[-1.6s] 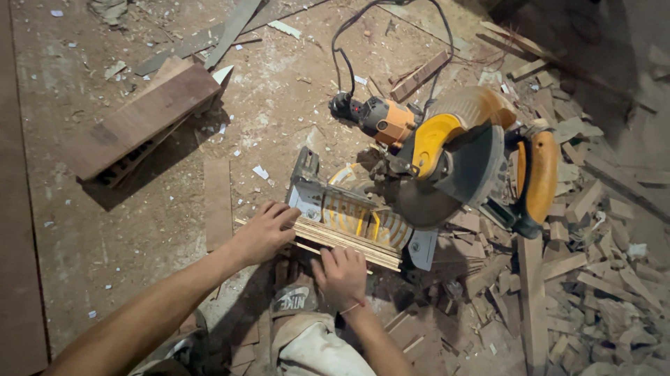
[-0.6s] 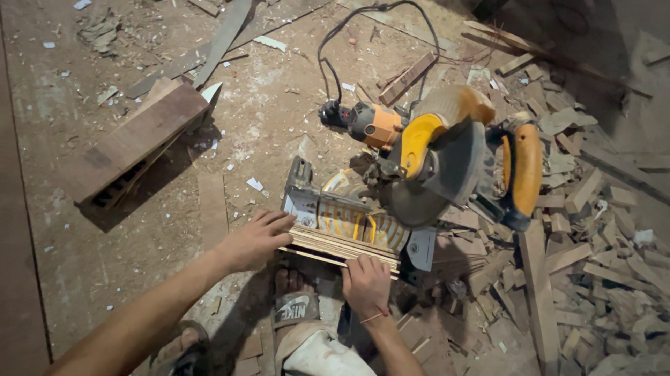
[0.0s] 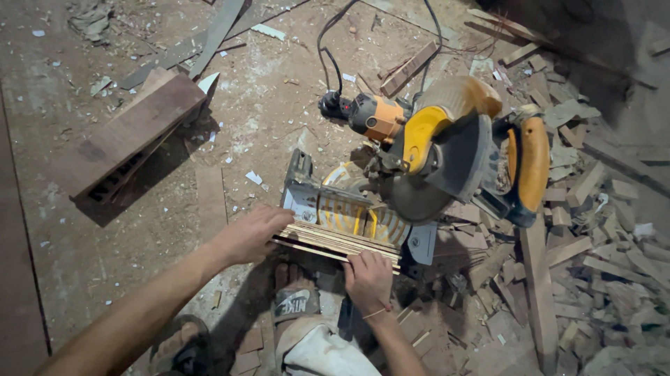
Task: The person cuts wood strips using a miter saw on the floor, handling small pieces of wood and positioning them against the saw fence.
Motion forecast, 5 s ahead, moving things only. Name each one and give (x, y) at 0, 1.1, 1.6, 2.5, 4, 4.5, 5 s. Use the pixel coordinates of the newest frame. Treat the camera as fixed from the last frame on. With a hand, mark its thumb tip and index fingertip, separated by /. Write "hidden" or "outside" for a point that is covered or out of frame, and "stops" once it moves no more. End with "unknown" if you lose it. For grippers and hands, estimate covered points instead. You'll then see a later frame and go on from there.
bundle of plywood strips: (335, 244) (333, 242) (332, 240) (318, 225) (322, 226) stops
left hand: (275, 243)/(292, 220) (276, 244)/(290, 219) (274, 238)/(294, 224) (274, 234)/(253, 184) (273, 212)/(265, 190) (284, 215)/(276, 202) (278, 200)/(269, 195)
right hand: (343, 263)/(349, 260) (346, 262)/(351, 256) (345, 263)/(355, 241) (349, 250)/(348, 220) (331, 249)/(343, 215) (337, 240)/(340, 210) (351, 259)/(368, 251)

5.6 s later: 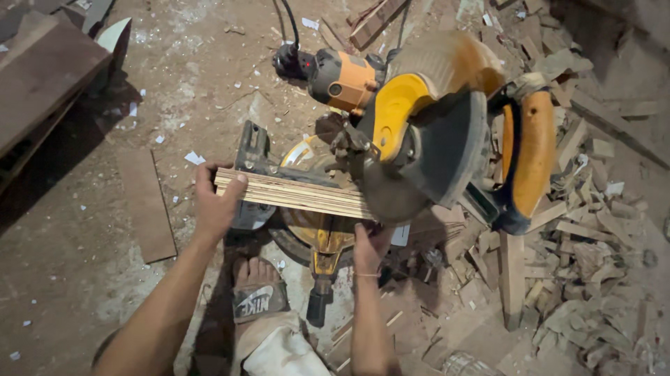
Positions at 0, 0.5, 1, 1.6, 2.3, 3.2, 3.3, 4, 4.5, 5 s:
bundle of plywood strips: (297, 195) (303, 199) (310, 198) (315, 196) (307, 194) (306, 195) stops
small flat plywood board: (147, 205) (147, 205) (149, 198) (229, 179) (222, 179) (226, 173) (223, 170) (222, 173) (210, 175) (216, 173)
left hand: (240, 176)/(228, 166) (217, 179)/(218, 164) (172, 214)/(141, 193) (225, 187)/(227, 161) (223, 188)/(223, 157) (225, 185)/(226, 160) (223, 182)/(223, 159) (220, 181)/(224, 164) (211, 183)/(213, 163) (233, 205)/(223, 168)
right hand: (357, 224)/(381, 208) (356, 221)/(377, 206) (360, 222)/(383, 204) (358, 216)/(394, 205) (356, 218)/(380, 216) (353, 219)/(378, 202) (352, 219)/(381, 203) (350, 217)/(382, 203) (351, 217)/(377, 202) (331, 225)/(356, 212)

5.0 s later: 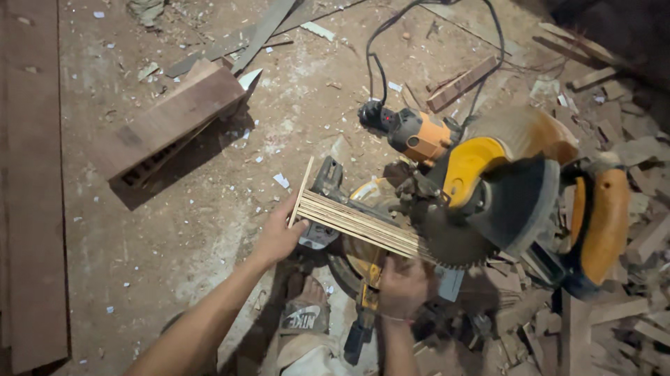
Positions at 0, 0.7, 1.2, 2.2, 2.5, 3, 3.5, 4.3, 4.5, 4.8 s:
small flat plywood board: (300, 192) (292, 200) (287, 193) (283, 189) (296, 192) (263, 193) (257, 195) stops
left hand: (306, 222)/(305, 190) (286, 205)/(291, 190) (286, 201)/(289, 185) (290, 201)/(293, 188) (292, 205)/(294, 190) (294, 203)/(279, 181) (309, 211)/(292, 193) (310, 209)/(296, 201) (315, 214)/(300, 204) (317, 210)/(305, 202)
right hand: (387, 260)/(414, 251) (347, 231)/(354, 201) stops

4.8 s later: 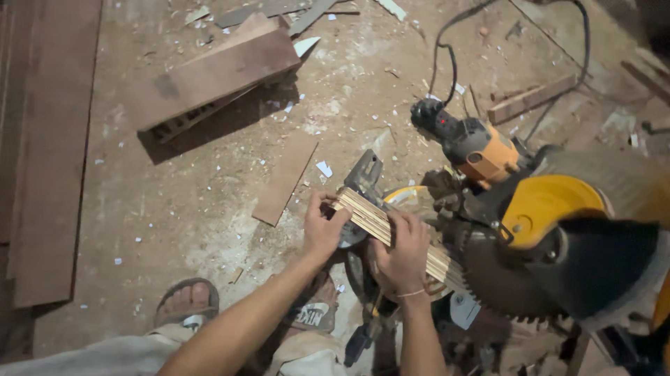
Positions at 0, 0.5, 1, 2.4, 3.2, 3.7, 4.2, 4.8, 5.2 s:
small flat plywood board: (286, 179) (286, 179) (286, 179) (289, 174) (347, 199) (344, 197) (324, 180) (330, 196) (350, 209)
left hand: (348, 209)/(338, 197) (350, 210)/(339, 197) (350, 209)/(339, 199) (297, 197)/(288, 173) (350, 190)/(360, 168) (344, 185)/(356, 167) (327, 172)/(329, 154) (332, 186)/(331, 154) (355, 193)/(357, 169)
right hand: (375, 241)/(390, 213) (375, 243)/(391, 216) (375, 244)/(392, 215) (376, 241)/(379, 214) (377, 244)/(380, 217) (376, 241)/(379, 216) (373, 244)/(376, 217) (378, 252)/(381, 226) (376, 249)/(379, 225)

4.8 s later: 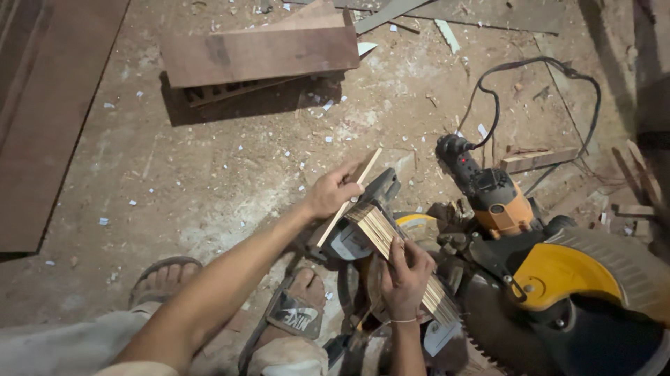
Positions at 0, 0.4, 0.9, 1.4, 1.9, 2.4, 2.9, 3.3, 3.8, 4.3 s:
bundle of plywood strips: (404, 263) (409, 267) (417, 263) (402, 251) (401, 244) (383, 237) (381, 235) (382, 232) (381, 230) (368, 219)
small flat plywood board: (350, 196) (362, 213) (301, 218) stops
yellow and grey miter saw: (560, 311) (560, 311) (560, 311) (560, 311) (560, 311) (560, 311) (560, 311) (560, 311) (556, 297) (489, 319)
left hand: (360, 189)/(364, 157) (375, 200)/(381, 177) (359, 233)/(381, 194) (342, 215)/(365, 194) (358, 218)/(375, 198) (351, 222)/(360, 195) (359, 236)/(392, 208) (365, 238)/(381, 212) (366, 241)/(391, 205) (354, 233)/(376, 201)
right hand: (384, 262)/(395, 238) (383, 258)/(394, 236) (386, 255)/(396, 233) (384, 245)/(390, 223) (386, 241)/(391, 220) (408, 304)/(417, 306) (419, 286)/(415, 283) (449, 313)/(446, 306) outside outside

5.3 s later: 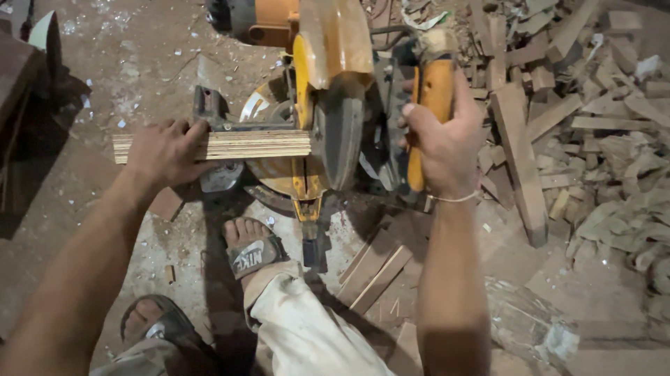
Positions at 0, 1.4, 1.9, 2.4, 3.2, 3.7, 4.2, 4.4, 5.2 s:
bundle of plywood strips: (213, 146) (207, 143) (203, 141) (203, 143) (200, 142) (204, 146) (201, 145) stops
yellow and grey miter saw: (327, 110) (329, 117) (322, 118) (318, 117) (319, 118) (318, 113) (317, 118) (309, 114) (305, 118)
left hand: (214, 166)/(199, 132) (207, 164)/(196, 128) (205, 166)/(187, 127) (209, 167)/(182, 130) (205, 173)/(180, 134) (210, 169)/(184, 132) (208, 174)/(177, 139) stops
right hand: (408, 105)/(418, 79) (397, 116)/(408, 92) (397, 115)/(406, 89) (396, 113)/(406, 86) (393, 115)/(404, 87) (397, 104)/(404, 76) (394, 114)/(403, 85) (402, 100)/(400, 94) (397, 99)/(390, 100)

